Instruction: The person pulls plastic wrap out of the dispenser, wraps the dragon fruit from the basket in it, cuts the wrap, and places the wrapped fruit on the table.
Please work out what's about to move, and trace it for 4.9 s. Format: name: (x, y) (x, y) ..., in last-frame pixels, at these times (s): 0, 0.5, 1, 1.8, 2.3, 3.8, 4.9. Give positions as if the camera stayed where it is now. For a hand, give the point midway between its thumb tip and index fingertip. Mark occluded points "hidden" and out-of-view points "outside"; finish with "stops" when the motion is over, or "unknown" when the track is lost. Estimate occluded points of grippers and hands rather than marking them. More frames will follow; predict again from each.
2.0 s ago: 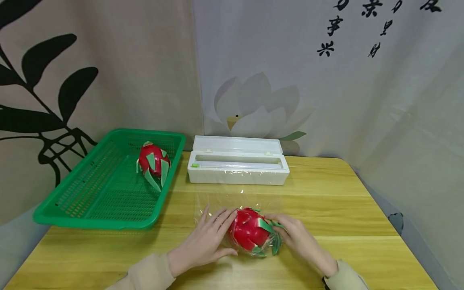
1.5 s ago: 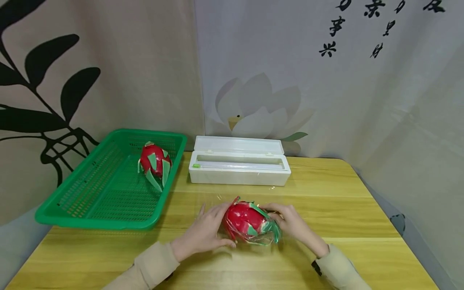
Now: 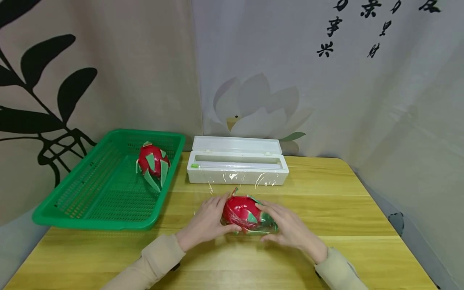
red dragon fruit: (244, 213) (245, 203) (244, 196) (248, 195) (247, 195) (243, 195) (241, 197)
clear plastic wrap sheet: (241, 202) (243, 197) (241, 192) (246, 193) (245, 192) (239, 195) (236, 197)
left hand: (232, 210) (233, 197) (231, 191) (236, 192) (238, 196) (192, 162) (191, 164)
right hand: (254, 223) (252, 205) (251, 197) (255, 192) (251, 194) (249, 182) (209, 167)

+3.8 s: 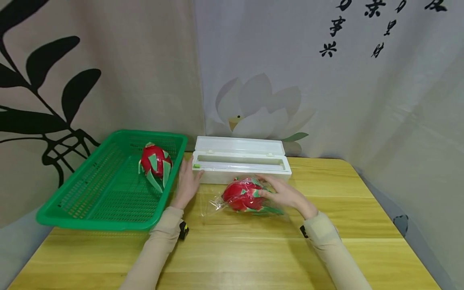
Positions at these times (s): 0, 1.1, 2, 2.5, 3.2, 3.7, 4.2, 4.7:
small green slide cutter: (197, 166) (197, 166) hidden hidden (216, 168) (224, 168) (234, 168) (238, 168)
right hand: (251, 183) (211, 167) (196, 170) (199, 170) (216, 169) (221, 175) (230, 173) (237, 172)

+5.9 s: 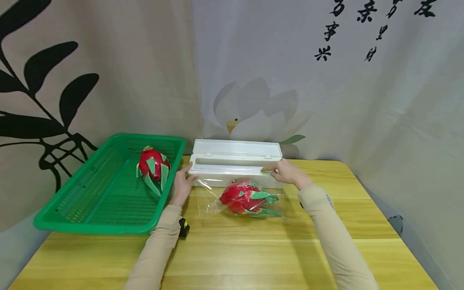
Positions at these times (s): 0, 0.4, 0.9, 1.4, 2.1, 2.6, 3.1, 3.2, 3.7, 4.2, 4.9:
red dragon fruit: (244, 198) (244, 198) (244, 198) (244, 198) (244, 198) (244, 198) (246, 198) (247, 198) (247, 199) (246, 201) (244, 209)
clear plastic wrap sheet: (239, 197) (239, 197) (239, 197) (237, 198) (238, 197) (245, 197) (251, 198) (252, 199) (254, 200) (252, 202) (250, 208)
small green slide cutter: (265, 170) (281, 170) (285, 172) hidden hidden (286, 172) stops
left hand: (191, 168) (189, 167) (190, 168) (192, 169) (200, 171) (214, 187) (224, 201) (225, 203) (221, 200) stops
right hand: (262, 171) (276, 173) (278, 176) (275, 176) (276, 177) (276, 188) (273, 199) stops

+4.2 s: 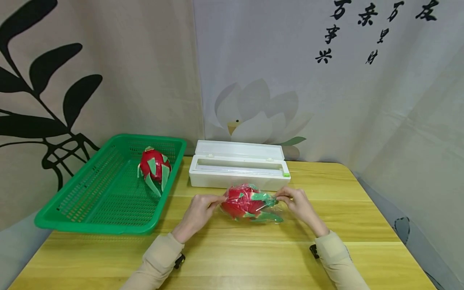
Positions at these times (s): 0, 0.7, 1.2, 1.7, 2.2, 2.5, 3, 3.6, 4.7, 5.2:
left hand: (219, 201) (220, 201) (220, 210) (217, 207) (224, 209) (223, 210) (220, 208) (222, 207) (220, 200) (227, 203)
right hand: (272, 198) (270, 199) (272, 204) (271, 201) (269, 204) (270, 204) (271, 205) (271, 210) (268, 207) (262, 208)

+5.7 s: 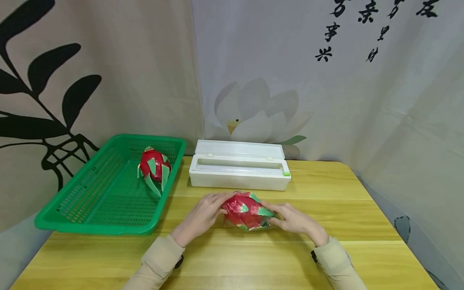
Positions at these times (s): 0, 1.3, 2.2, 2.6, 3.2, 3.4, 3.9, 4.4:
red dragon fruit: (246, 210) (243, 210) (241, 211) (241, 213) (241, 207) (241, 205) (241, 202) (249, 201)
clear plastic wrap sheet: (246, 210) (244, 211) (241, 211) (241, 215) (241, 207) (241, 205) (241, 202) (249, 201)
left hand: (226, 202) (232, 208) (231, 204) (230, 203) (225, 193) (220, 191) (180, 183) (167, 185)
right hand: (258, 211) (240, 211) (232, 208) (234, 207) (232, 212) (233, 209) (234, 206) (243, 202)

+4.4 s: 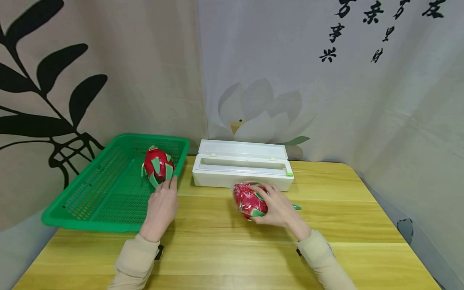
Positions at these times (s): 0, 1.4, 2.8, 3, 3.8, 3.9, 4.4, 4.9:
red dragon fruit: (252, 201) (328, 202) (344, 190) (338, 189) (336, 189) (335, 189) (335, 189) (340, 194)
clear plastic wrap sheet: (252, 201) (329, 206) (344, 192) (338, 189) (336, 190) (335, 190) (335, 190) (344, 197)
left hand: (170, 184) (171, 185) (170, 185) (171, 186) (170, 186) (170, 186) (171, 183) (199, 172)
right hand: (246, 202) (326, 194) (337, 187) (330, 188) (326, 187) (326, 187) (323, 182) (294, 170)

